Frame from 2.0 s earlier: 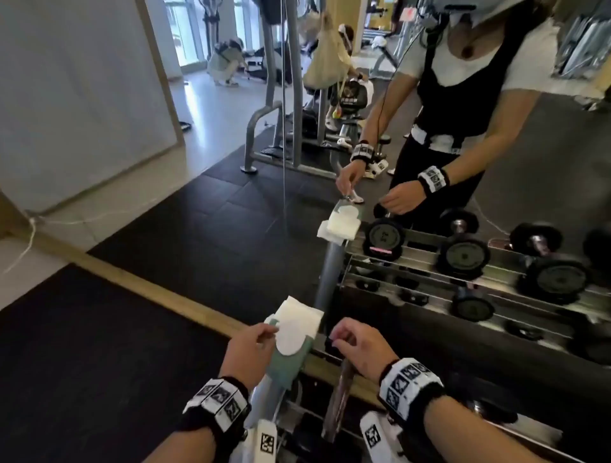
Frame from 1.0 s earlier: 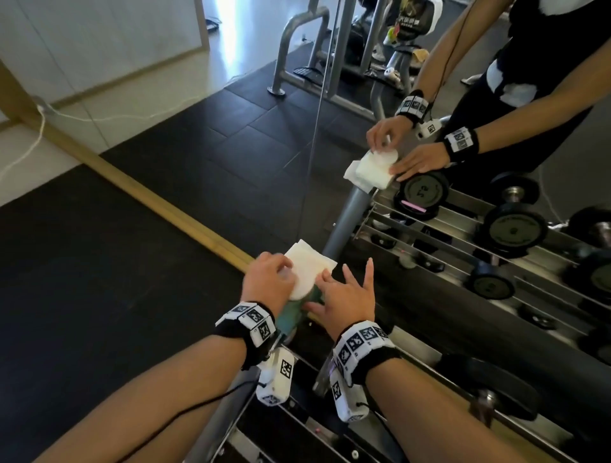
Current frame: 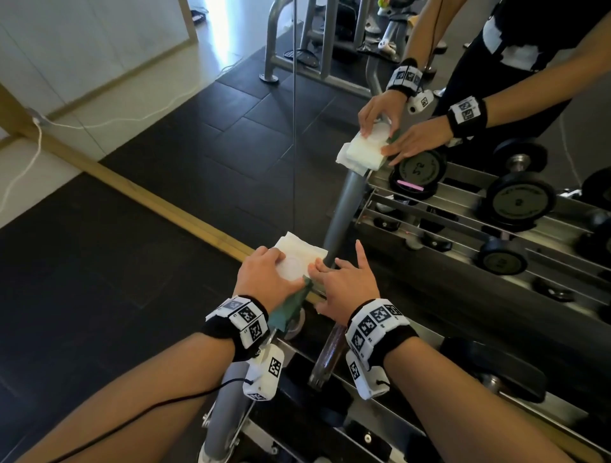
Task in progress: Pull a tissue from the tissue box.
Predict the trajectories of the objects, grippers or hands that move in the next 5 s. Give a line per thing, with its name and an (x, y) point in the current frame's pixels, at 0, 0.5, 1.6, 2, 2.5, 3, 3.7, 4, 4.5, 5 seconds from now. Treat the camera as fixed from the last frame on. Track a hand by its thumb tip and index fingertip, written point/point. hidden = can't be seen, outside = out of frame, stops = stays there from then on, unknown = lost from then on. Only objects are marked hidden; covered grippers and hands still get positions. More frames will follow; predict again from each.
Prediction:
green wipes pack with white flip lid: (294, 284) (289, 285) (289, 286) (275, 292) (269, 294) (269, 295) (272, 295) (269, 293) (270, 291) (279, 292)
left hand: (307, 277)/(281, 257) (301, 274)/(278, 255) (300, 273)/(283, 264) (233, 265)/(242, 241) (284, 306)/(261, 260) (283, 305)/(263, 257) (286, 304)/(266, 257) (287, 306)/(267, 257) (292, 298)/(269, 257) (293, 300)/(269, 258)
right hand: (312, 300)/(307, 265) (289, 292)/(304, 265) (286, 298)/(305, 274) (288, 300)/(306, 271) (284, 284)/(273, 275) (280, 275)/(279, 279) (285, 283)/(292, 282) (288, 280)/(286, 282) (286, 281)/(285, 282) (297, 275)/(300, 264)

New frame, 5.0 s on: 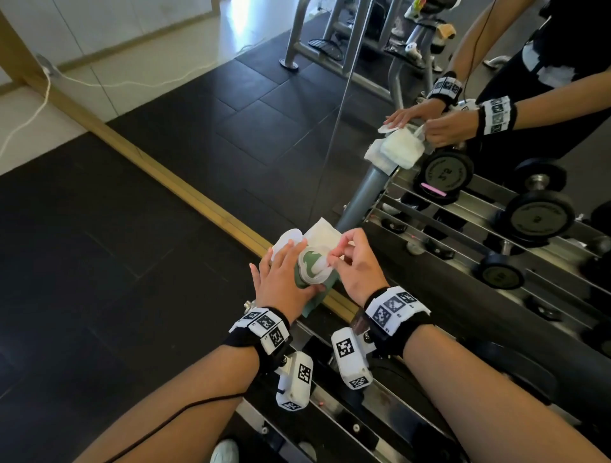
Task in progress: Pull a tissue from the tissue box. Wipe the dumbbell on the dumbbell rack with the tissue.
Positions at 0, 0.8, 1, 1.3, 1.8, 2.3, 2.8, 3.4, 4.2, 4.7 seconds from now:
white tissue: (327, 268) (418, 252) (457, 270) (474, 329) (427, 349) (384, 347) (372, 349) (380, 359) (356, 333) (366, 315)
left hand: (320, 284)/(301, 240) (310, 253)/(307, 231) (375, 248)/(379, 231) (451, 328)/(457, 322) (428, 329)/(424, 347) (381, 319)/(372, 338) (354, 357)/(356, 331) (388, 357)/(383, 351) (343, 379)/(338, 360) (340, 379)/(334, 360)
right hand: (331, 260)/(338, 249) (456, 215)/(467, 207) (483, 226)/(499, 228) (528, 271)/(549, 271) (428, 362)/(445, 363) (394, 356)/(412, 320) (385, 370)/(388, 340) (389, 341)/(376, 342) (356, 333)/(350, 330) (371, 326)/(360, 309)

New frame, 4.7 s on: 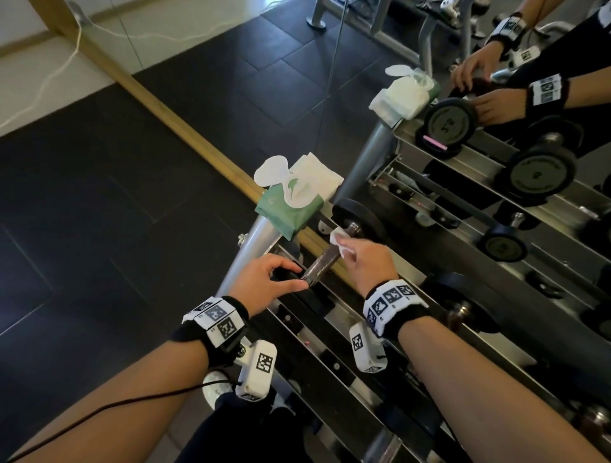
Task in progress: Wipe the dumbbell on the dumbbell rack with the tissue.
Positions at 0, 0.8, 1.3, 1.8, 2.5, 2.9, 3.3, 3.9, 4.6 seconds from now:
white tissue: (340, 240) (310, 270) (358, 268) (344, 257) (333, 266) (344, 263) (342, 257) (329, 245) (322, 254)
left hand: (304, 284)/(302, 270) (304, 286)/(290, 263) (306, 284)/(287, 260) (306, 285)/(299, 270) (305, 282)/(300, 269) (305, 283)/(300, 268) (308, 287)/(301, 268) (304, 285)/(297, 264) (304, 284)/(281, 260)
right hand: (342, 249)/(335, 235) (315, 281)/(304, 277) (368, 255)/(367, 252) (350, 254)/(349, 244) (337, 269)/(335, 257) (350, 263)/(346, 250) (353, 250)/(343, 240) (341, 262)/(329, 257) (338, 272)/(309, 266)

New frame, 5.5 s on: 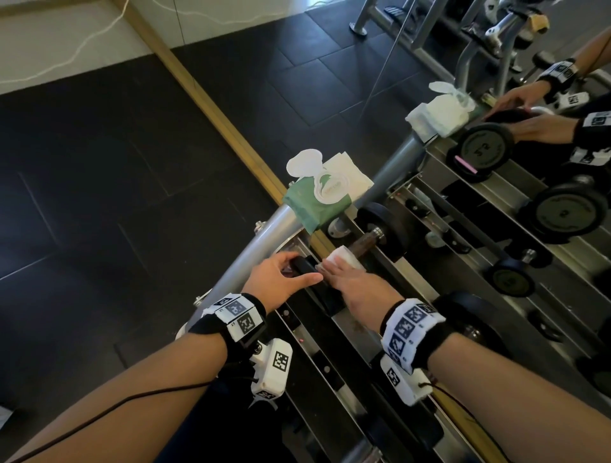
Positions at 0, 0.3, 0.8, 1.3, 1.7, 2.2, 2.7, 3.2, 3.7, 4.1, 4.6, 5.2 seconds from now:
white tissue: (343, 258) (356, 239) (356, 244) (348, 264) (356, 266) (359, 261) (366, 254) (361, 262) (352, 268) (359, 262) (360, 262) (349, 263)
left hand: (322, 276)/(300, 251) (322, 277)/(300, 252) (319, 278)/(299, 253) (322, 278)/(301, 257) (328, 285)/(303, 260) (323, 279)/(306, 261) (321, 277)/(304, 262) (318, 275)/(304, 260) (316, 277)/(305, 261) (320, 276)/(307, 259) (323, 277)/(305, 259) (337, 262)/(338, 253)
right hand: (348, 297)/(316, 267) (364, 255)/(353, 247) (371, 272)/(349, 251) (344, 273)/(339, 272) (365, 266)/(357, 255) (360, 265)/(360, 250) (361, 267)/(366, 247) (360, 271)/(360, 252) (355, 274)/(356, 254) (361, 269)/(362, 250) (378, 258)/(372, 247) (364, 255)/(367, 254)

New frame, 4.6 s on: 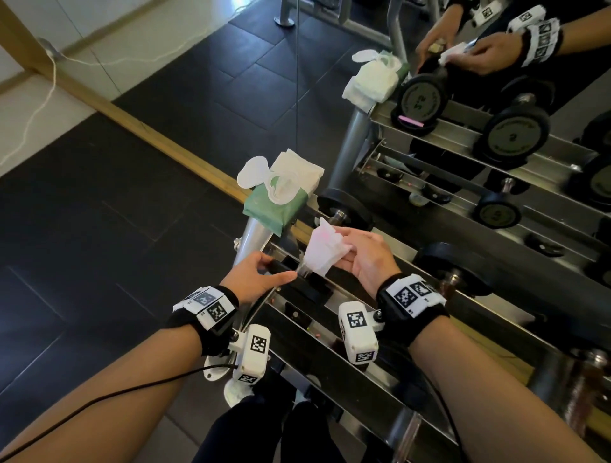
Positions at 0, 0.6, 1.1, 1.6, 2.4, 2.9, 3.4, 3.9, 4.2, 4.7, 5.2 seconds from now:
white tissue: (325, 248) (315, 253) (305, 226) (313, 241) (313, 245) (299, 262) (376, 280) (427, 293) (445, 288) (417, 289) (442, 325)
left hand: (296, 274)/(279, 262) (303, 256)/(304, 246) (297, 213)/(302, 208) (312, 240)/(329, 229) (292, 253)/(323, 248) (283, 262)/(310, 244) (378, 265)/(389, 270) (433, 285)/(443, 281) (433, 301)/(451, 293) (415, 282)/(426, 276) (411, 325)/(439, 337)
right hand: (341, 239)/(331, 232) (326, 240)/(328, 239) (328, 290)/(329, 279) (318, 300)/(322, 289) (317, 300)/(320, 289) (330, 307)/(331, 291) (443, 376)/(444, 361) (428, 361)/(431, 352) (436, 374)/(433, 366) (440, 385)/(435, 366) (437, 382)/(436, 366)

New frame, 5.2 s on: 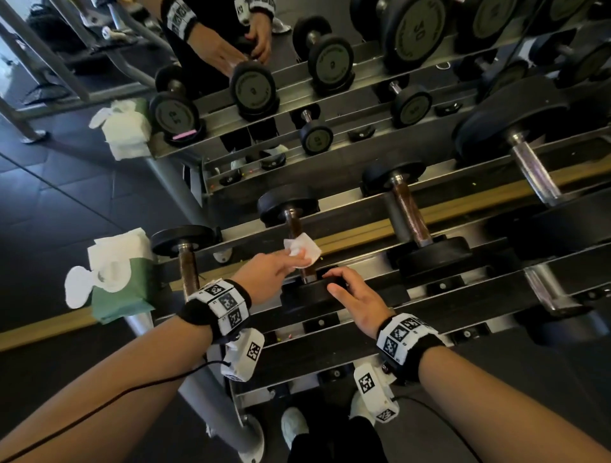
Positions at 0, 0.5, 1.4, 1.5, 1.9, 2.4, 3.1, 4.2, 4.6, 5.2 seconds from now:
white tissue: (304, 250) (318, 221) (315, 253) (313, 245) (318, 259) (317, 259) (302, 232) (267, 261) (280, 251) (278, 245)
left hand: (287, 270)/(311, 259) (295, 231)/(315, 215) (305, 271)/(324, 264) (296, 257)/(320, 249) (298, 278)/(323, 269) (302, 272)/(321, 270) (284, 253)/(306, 235) (251, 249)/(262, 244) (271, 241)/(276, 235) (278, 244)/(284, 228)
right hand: (328, 288)/(323, 278) (330, 289)/(337, 274) (332, 287)/(338, 275) (333, 287)/(339, 275) (333, 287)/(339, 275) (333, 287)/(338, 274) (333, 288)/(338, 274) (334, 286)/(335, 270) (321, 287)/(335, 265) (323, 290)/(332, 272)

